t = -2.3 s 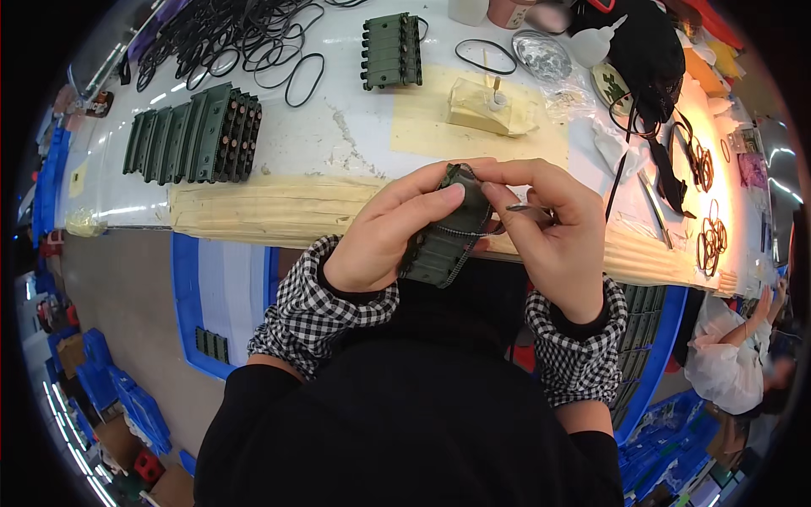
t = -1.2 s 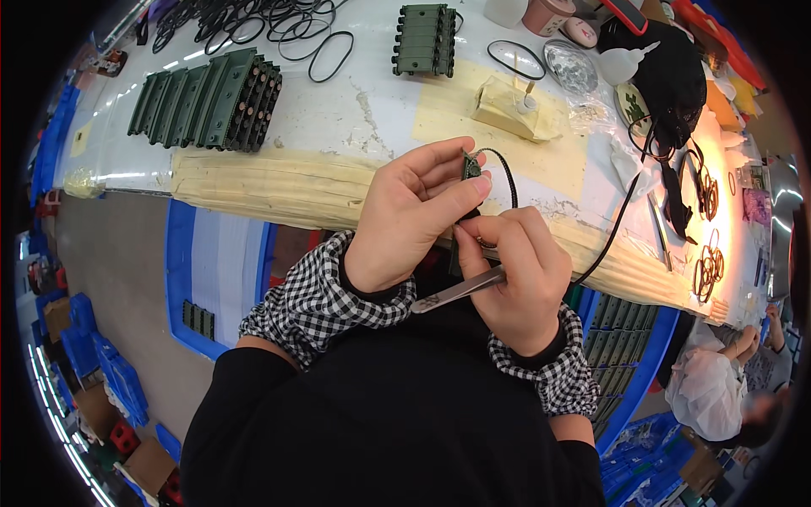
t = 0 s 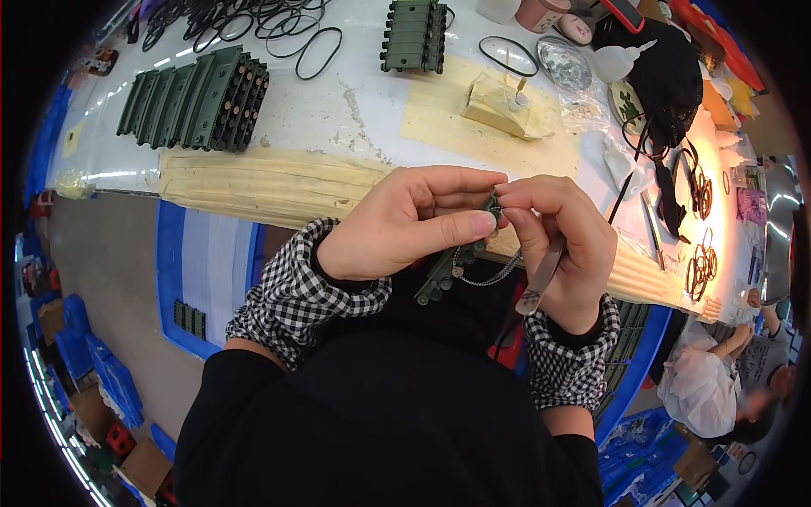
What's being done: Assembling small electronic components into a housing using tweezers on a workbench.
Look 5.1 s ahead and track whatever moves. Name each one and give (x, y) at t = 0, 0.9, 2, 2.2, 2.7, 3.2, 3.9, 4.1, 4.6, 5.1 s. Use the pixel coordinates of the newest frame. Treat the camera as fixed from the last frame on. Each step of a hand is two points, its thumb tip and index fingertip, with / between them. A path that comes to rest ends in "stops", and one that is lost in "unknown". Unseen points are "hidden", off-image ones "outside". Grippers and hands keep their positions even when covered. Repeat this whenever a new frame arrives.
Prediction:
green toy tank chassis: (459, 251) (464, 263) (476, 245) (477, 243) (480, 243) (475, 244) (453, 203) (454, 203) (457, 195) (457, 195)
black rubber track band: (488, 280) (494, 284) (496, 274) (498, 274) (496, 270) (494, 271) (480, 201) (476, 201) stops
metal tweezers: (542, 276) (537, 294) (544, 268) (541, 270) (545, 269) (518, 292) (472, 301) (476, 310) (510, 265) (466, 310)
left hand: (482, 219)/(505, 180) (488, 226)/(510, 187) (492, 204)/(499, 167) (489, 201)/(495, 168) (487, 203)/(494, 162) (482, 206)/(493, 172) (464, 162)/(468, 150) (462, 159)/(466, 147) (459, 152)/(463, 138) (463, 149)/(465, 135)
right hand: (502, 212)/(514, 198) (512, 222)/(520, 211) (512, 209)/(513, 187) (513, 209)/(515, 188) (512, 209)/(518, 191) (510, 217)/(510, 200) (467, 258)/(482, 242) (463, 260)/(475, 247) (466, 251)/(474, 243) (463, 260)/(473, 254)

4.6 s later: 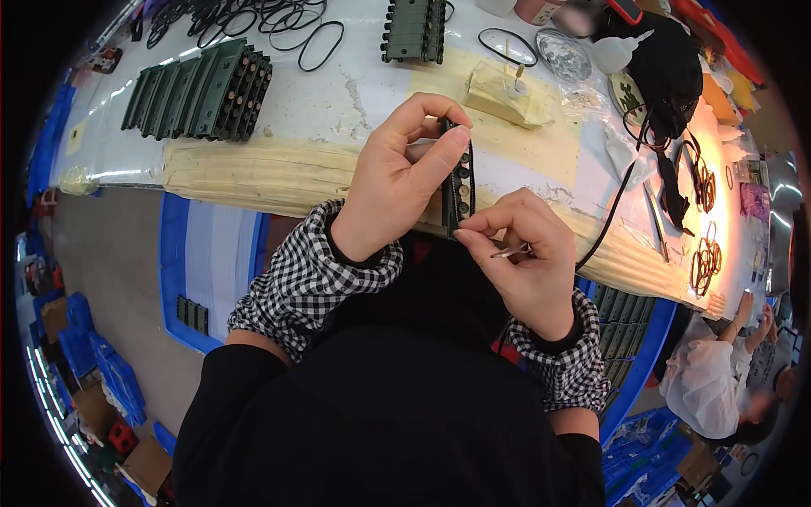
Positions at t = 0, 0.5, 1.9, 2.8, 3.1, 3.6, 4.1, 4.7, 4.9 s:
metal tweezers: (512, 251) (468, 297) (528, 217) (528, 225) (529, 233) (539, 230) (521, 229) stops
right hand: (467, 237)/(475, 229) (465, 247)/(474, 241) (481, 220)/(473, 235) (475, 233)/(472, 241) (481, 236)/(473, 250) (474, 238)/(473, 239) (463, 240)/(464, 246) (475, 235)/(465, 239) (467, 238)/(464, 244)

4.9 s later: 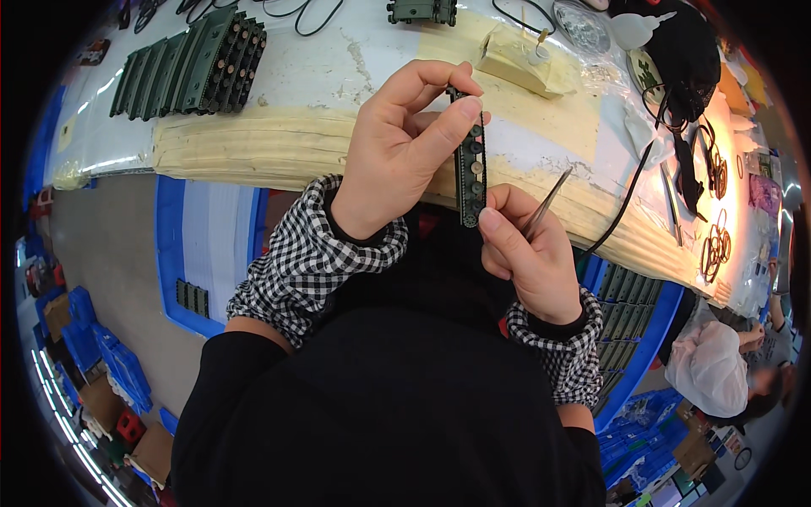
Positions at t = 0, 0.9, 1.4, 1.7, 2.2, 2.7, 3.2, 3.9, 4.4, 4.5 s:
green toy tank chassis: (469, 158) (469, 159) (472, 164) (474, 162) (465, 234) (467, 174) (460, 169) (468, 169) stops
black rubber track band: (483, 158) (481, 159) (486, 166) (489, 165) (469, 250) (474, 185) (462, 180) (475, 178) stops
metal tweezers: (546, 204) (547, 212) (556, 205) (570, 206) (585, 184) (583, 196) (551, 199) (598, 234) (581, 218) (578, 216)
left hand: (475, 106)/(474, 86) (470, 106)/(472, 87) (475, 117)/(484, 84) (478, 119)/(483, 80) (502, 199)/(505, 89) (480, 193)/(482, 153) (471, 181)/(466, 155) (460, 182)/(458, 165) stops
right hand: (484, 212)/(479, 218) (484, 217)/(478, 219) (493, 202)/(481, 212) (511, 195)/(491, 189) (524, 188)/(495, 162) (520, 177)/(509, 166) (499, 178)/(494, 159) (563, 200)/(549, 202) (529, 198)/(532, 184) (526, 197)/(528, 183)

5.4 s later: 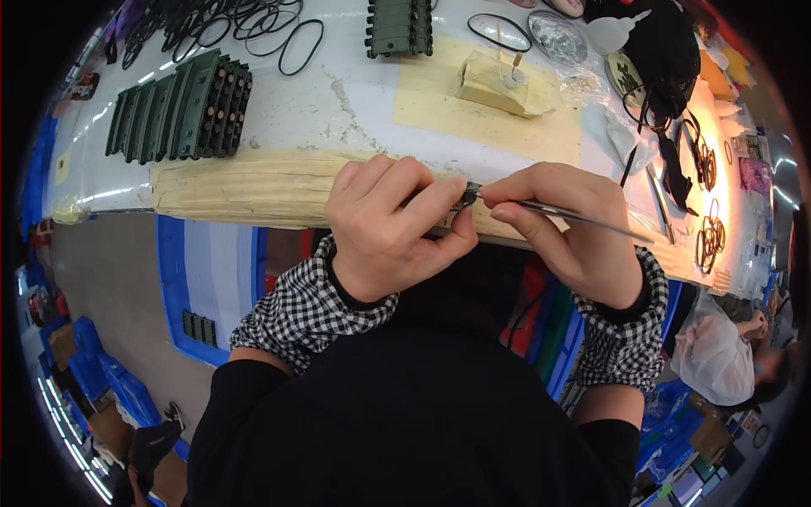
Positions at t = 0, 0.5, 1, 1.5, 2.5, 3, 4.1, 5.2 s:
green toy tank chassis: (461, 198) (464, 197) (463, 198) (463, 197) (462, 196) (460, 196) (444, 101) (457, 103)
metal tweezers: (568, 215) (567, 223) (568, 217) (569, 203) (599, 211) (561, 235) (606, 158) (593, 123)
thin glue applicator needle: (517, 63) (517, 63) (517, 63) (517, 63) (517, 63) (517, 63) (517, 63) (505, 84)
left hand: (455, 209)/(455, 187) (450, 208)/(455, 187) (449, 208)/(454, 187) (448, 208)/(454, 187) (452, 206)/(450, 189) (452, 205)/(451, 188) (437, 116)/(436, 89) (442, 120)/(444, 90)
right hand: (497, 213)/(500, 198) (506, 217)/(507, 195) (504, 212)/(506, 190) (508, 200)/(506, 187) (535, 199)/(529, 185) (499, 214)/(504, 196) (566, 85)/(572, 74) (542, 63)/(534, 67)

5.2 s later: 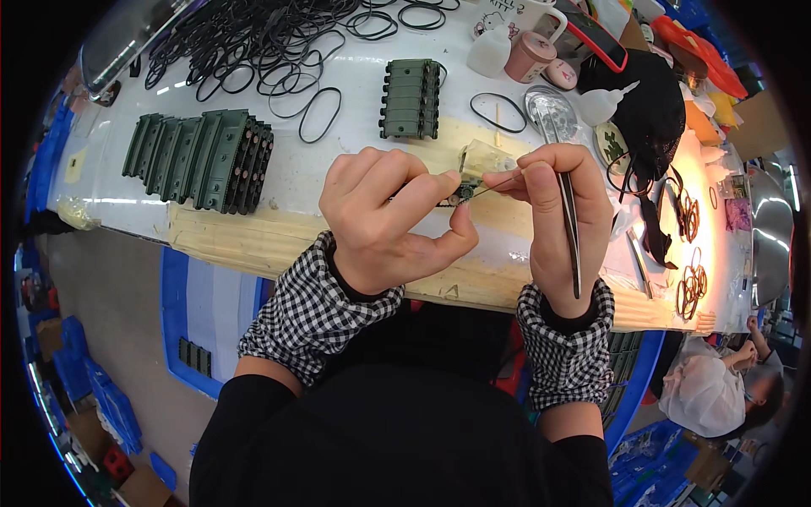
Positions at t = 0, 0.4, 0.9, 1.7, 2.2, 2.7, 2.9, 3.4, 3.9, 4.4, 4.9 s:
green toy tank chassis: (456, 193) (458, 194) (460, 195) (451, 211) (470, 245) (471, 247) (471, 248) (443, 218) (460, 231) (473, 241) (505, 246)
black rubber track band: hidden hidden hidden (444, 194) (469, 214) (471, 213) (471, 214) hidden hidden hidden (493, 215)
metal tweezers: (568, 215) (569, 216) (565, 217) (597, 240) (589, 265) (588, 267) (589, 268) (545, 215) (539, 262) (560, 279) (587, 263)
thin glue applicator needle: (497, 184) (502, 179) (503, 178) (554, 171) (524, 219) (524, 218) (524, 219) (521, 165) (517, 154) stops
left hand: (443, 206)/(446, 183) (442, 207)/(446, 184) (443, 210)/(450, 186) (426, 193)/(430, 186) (448, 210)/(456, 213) (451, 212)/(458, 215) (451, 212)/(458, 215) (448, 223)/(439, 204) (448, 244)/(453, 222) (469, 236)/(465, 214) (481, 240)/(495, 205)
right hand: (529, 163)/(523, 164) (529, 165)/(523, 163) (525, 169)/(521, 165) (572, 174)/(587, 175) (549, 215)/(550, 204) (550, 213)/(553, 205) (552, 215)/(554, 204) (532, 160)/(544, 159) (499, 237)/(510, 216) (503, 253)/(523, 220) (538, 229)/(536, 204)

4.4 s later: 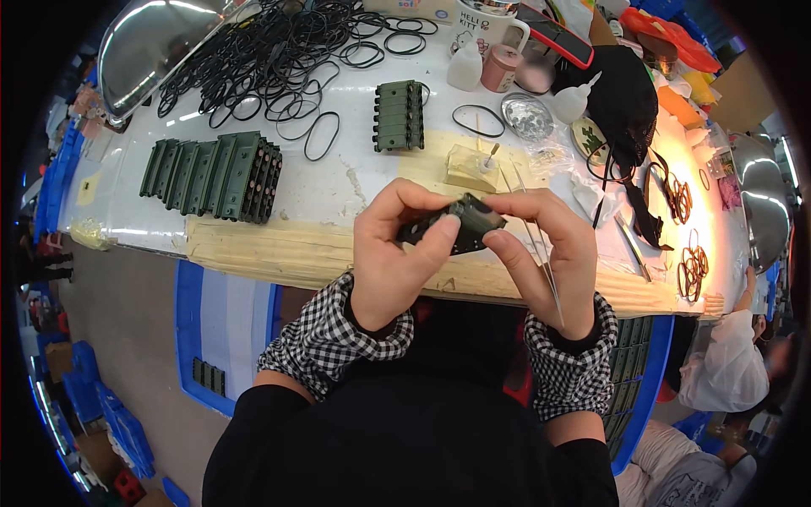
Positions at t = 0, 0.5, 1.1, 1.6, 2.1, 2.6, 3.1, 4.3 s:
green toy tank chassis: (456, 226) (487, 229) (486, 230) (483, 232) (478, 227) (474, 221) (469, 214) (482, 240)
black rubber track band: hidden (472, 202) (473, 205) (464, 204) (460, 203) (453, 199) (445, 195) (459, 225)
metal tweezers: (540, 251) (565, 235) (565, 237) (574, 232) (576, 232) (570, 238) (587, 229) (538, 253)
left hand: (452, 221)/(448, 203) (463, 224)/(475, 195) (466, 230)/(473, 196) (458, 231)/(465, 195) (454, 230)/(457, 194) unknown
right hand: (484, 234)/(498, 202) (513, 208)/(511, 190) (513, 213)/(512, 193) (528, 192)/(507, 184) (530, 186)/(501, 183) (554, 209)/(547, 176) (585, 206)/(536, 197) (499, 227)/(521, 184)

